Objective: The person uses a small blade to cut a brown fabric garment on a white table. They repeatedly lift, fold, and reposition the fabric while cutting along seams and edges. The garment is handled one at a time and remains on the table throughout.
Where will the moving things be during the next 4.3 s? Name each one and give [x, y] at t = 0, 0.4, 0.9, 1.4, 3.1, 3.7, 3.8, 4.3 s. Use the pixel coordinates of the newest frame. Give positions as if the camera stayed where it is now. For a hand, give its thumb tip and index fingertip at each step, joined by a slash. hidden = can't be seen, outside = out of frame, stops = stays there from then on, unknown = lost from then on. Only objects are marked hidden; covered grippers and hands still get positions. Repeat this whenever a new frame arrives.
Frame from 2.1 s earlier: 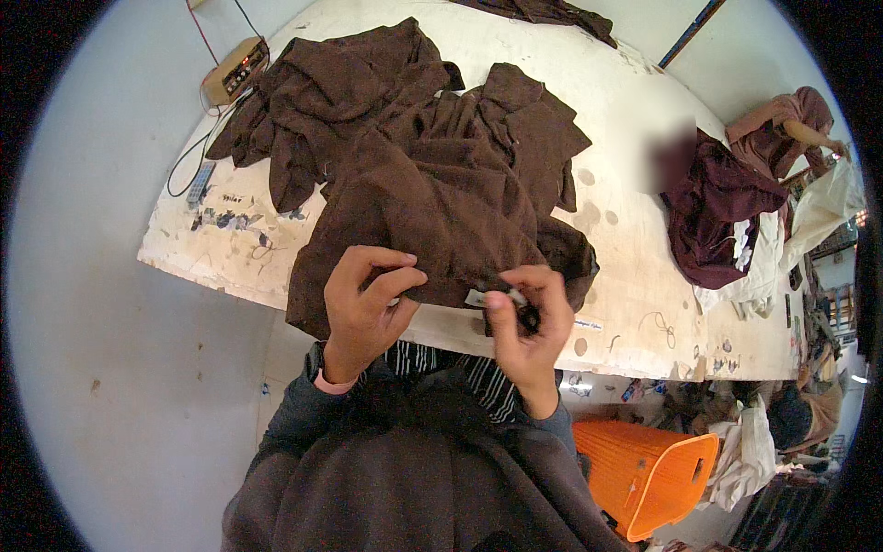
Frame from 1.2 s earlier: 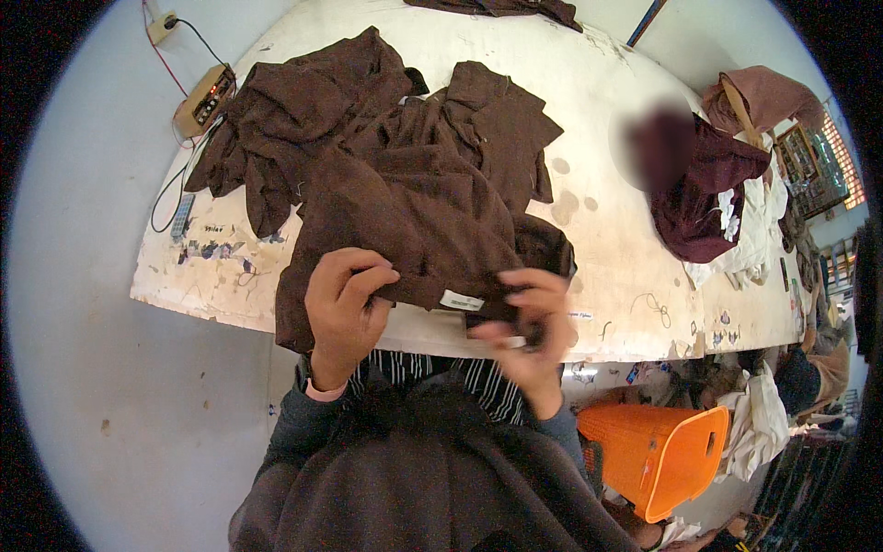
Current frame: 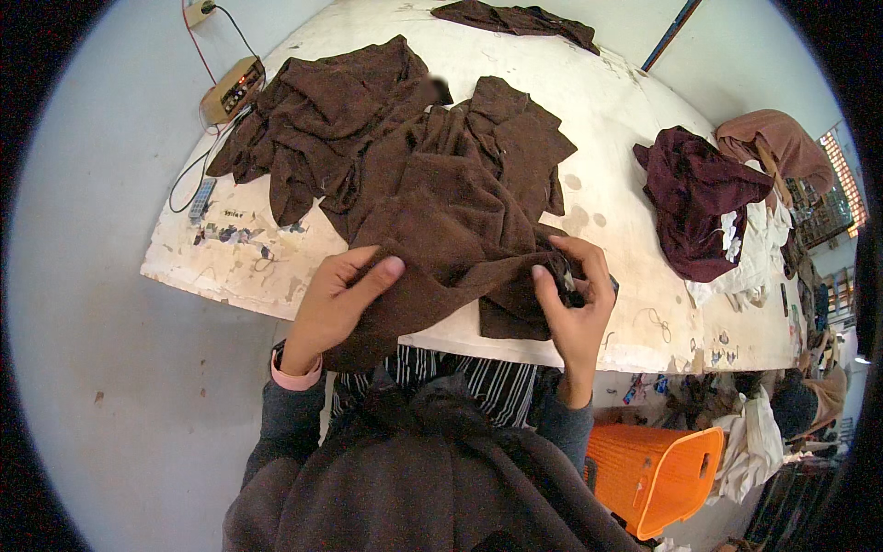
thread snips: [571, 287] [659, 216] [711, 203] [632, 320] hidden [600, 318] [552, 328] [538, 324]
brown garment: [448, 248] [481, 245] [545, 222] [494, 278] [494, 312] [477, 311] [478, 312] [488, 316]
left hand: [400, 267]/[406, 271] [349, 256]/[365, 227] [438, 190]/[432, 158] [418, 294]/[401, 258] [392, 323]/[391, 311] [393, 324]/[394, 313] stops
right hand: [537, 278]/[554, 242] [619, 195]/[624, 183] [689, 180]/[689, 183] [623, 311]/[624, 318] [608, 282]/[605, 284] [572, 316]/[585, 292] [555, 339]/[554, 313] [650, 303]/[643, 304]

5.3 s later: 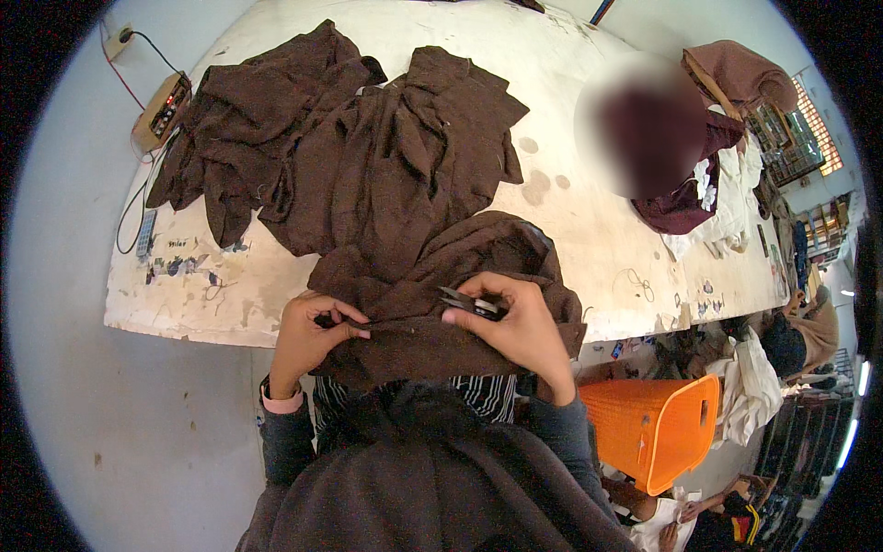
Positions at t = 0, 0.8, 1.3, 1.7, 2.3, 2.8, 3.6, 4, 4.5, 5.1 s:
thread snips: [472, 304] hidden hidden [554, 298] [455, 210] hidden hidden [675, 4] [492, 72] [376, 154]
brown garment: [444, 301] [437, 306] [545, 427] hidden hidden hidden hidden hidden hidden hidden
brown garment: [403, 155] [403, 155] [403, 155] [403, 155] [386, 173] [561, 165] [492, 171] [492, 80] [470, 90] [445, 159]
left hand: [359, 332]/[360, 317] [311, 328]/[293, 297] outside outside outside [389, 208]/[379, 196] [404, 236]/[374, 197] [270, 94]/[302, 47] [306, 178]/[313, 136] [213, 532]/[248, 522]
right hand: [456, 305]/[469, 300] [457, 350]/[489, 263] [570, 466]/[580, 450] [531, 295]/[535, 278] [426, 216]/[442, 184] [714, 194]/[706, 171] [449, 154]/[486, 63] [667, 1]/outside [658, 187]/[651, 151] [402, 165]/[397, 143]

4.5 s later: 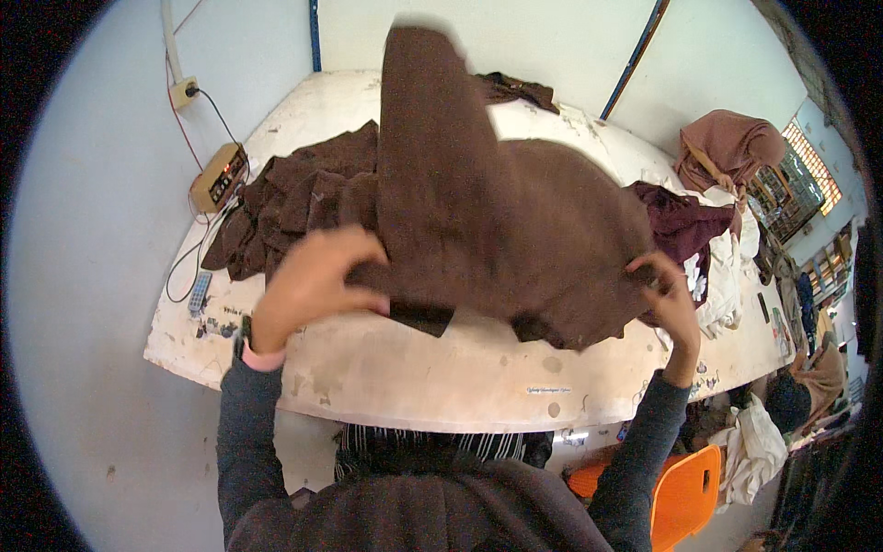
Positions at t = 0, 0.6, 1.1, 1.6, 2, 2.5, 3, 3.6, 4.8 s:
thread snips: [513, 212] [415, 263] [417, 268] stops
brown garment: [497, 241] [473, 273] [484, 277] [472, 280] stops
left hand: [370, 291]/[378, 260] [261, 546]/[296, 541] [381, 468]/[395, 454] [374, 474]/[391, 460] [374, 483]/[390, 469] [375, 495]/[395, 480] stops
right hand: [643, 296]/[637, 266] [436, 274]/[432, 255] stops

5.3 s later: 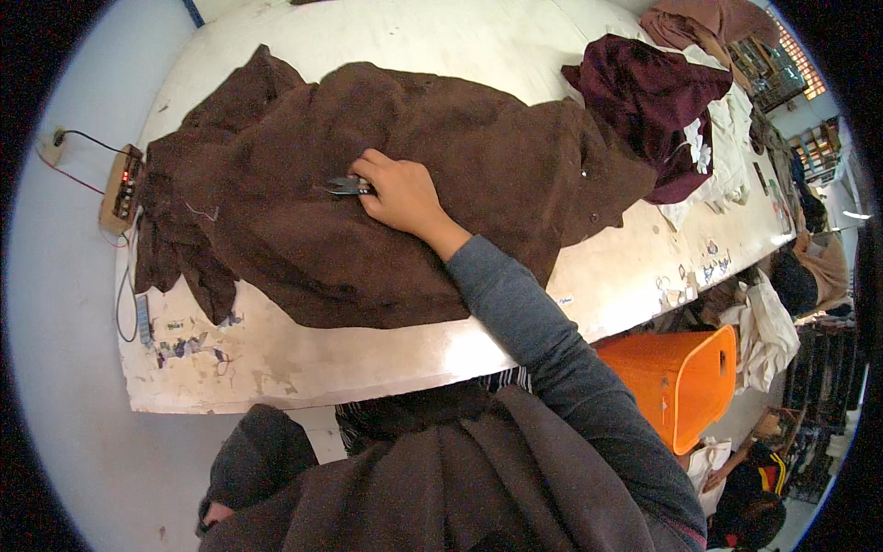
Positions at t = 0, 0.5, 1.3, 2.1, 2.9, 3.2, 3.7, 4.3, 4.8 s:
thread snips: [350, 186] [351, 198] [447, 229] [465, 271] [490, 225] [480, 274] [436, 192] [417, 193] [417, 194]
brown garment: [407, 193] [410, 174] [396, 177] [393, 182] [385, 182] [381, 178] stops
left hand: [357, 524]/[379, 496] [164, 255]/[152, 244] [393, 225]/[374, 206] [409, 247]/[388, 222] [304, 206]/[327, 217] [373, 232]/[371, 182] [364, 198]/[373, 184] [377, 208]/[383, 191] [379, 208]/[385, 193]
right hand: [364, 195]/[357, 177] [353, 204]/[342, 188] [401, 231]/[420, 205] [430, 264]/[438, 235] [453, 234]/[453, 221] [442, 275]/[439, 252] [421, 200]/[425, 191] [387, 206]/[407, 189] [389, 206]/[409, 191]

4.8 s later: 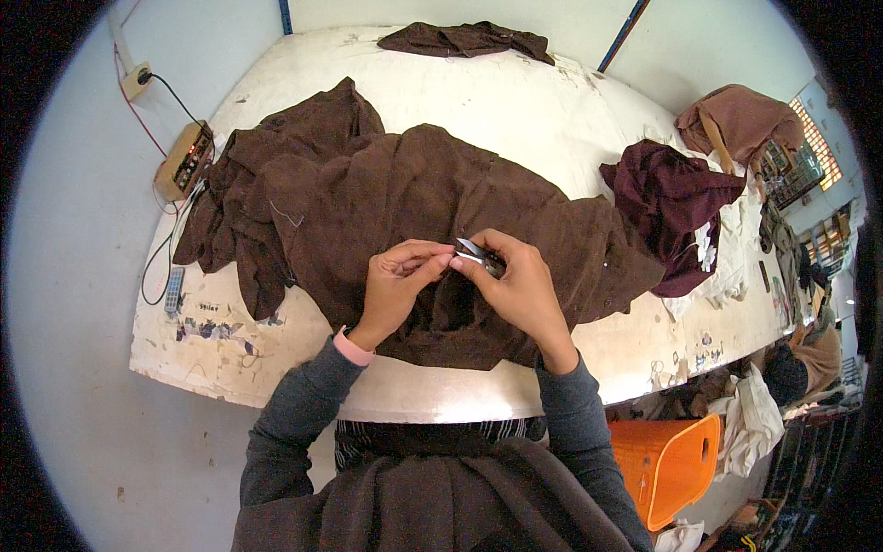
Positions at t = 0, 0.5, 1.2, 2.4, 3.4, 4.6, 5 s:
thread snips: [479, 255] [511, 269] [533, 350] [508, 310] [505, 308] [513, 303] [514, 295]
brown garment: [448, 235] [449, 239] [456, 235] [455, 236] [458, 240] [456, 248] [473, 242]
left hand: [442, 259]/[449, 248] [472, 307]/[474, 286] [438, 311]/[454, 302] [458, 313]/[465, 297] [453, 309]/[468, 298] [464, 290]/[472, 293] [410, 223]/[402, 199]
right hand: [456, 260]/[471, 251] [476, 289]/[500, 247] [483, 346]/[502, 321] [494, 311]/[511, 301] [495, 313]/[509, 306] [482, 301]/[503, 286] [656, 239]/[653, 223]

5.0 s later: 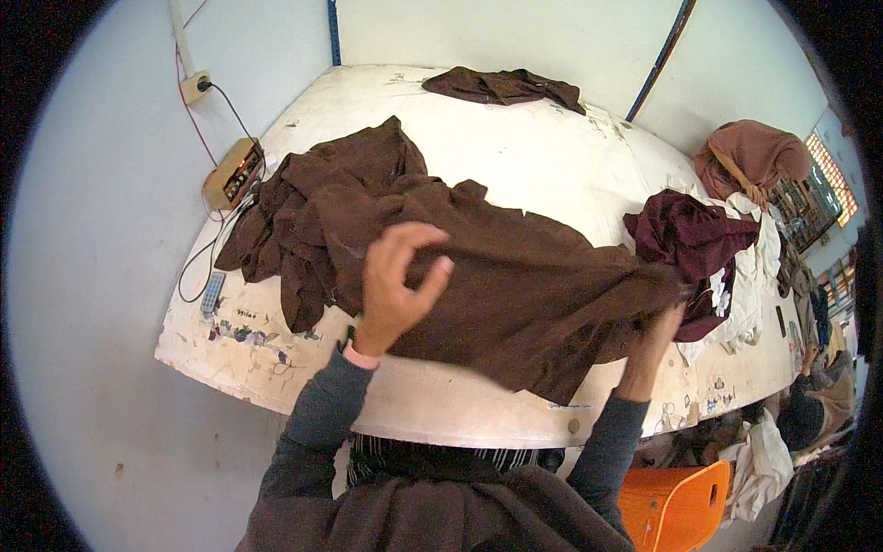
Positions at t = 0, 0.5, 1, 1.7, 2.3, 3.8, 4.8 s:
thread snips: [532, 331] [534, 320] [536, 310] [517, 374] hidden [530, 373] [540, 317]
brown garment: [497, 283] [475, 264] [510, 274] [507, 278] stops
left hand: [443, 261]/[438, 239] [357, 225]/[342, 221] [494, 346]/[493, 324] [451, 331]/[462, 332] [456, 348]/[464, 350] [462, 334]/[473, 337] [480, 318]/[475, 329]
right hand: [665, 282]/[664, 267] [560, 295]/[562, 291] [501, 309]/[505, 291] [490, 360]/[493, 343] [533, 268]/[534, 277] [493, 365]/[508, 358] [518, 315]/[536, 301]

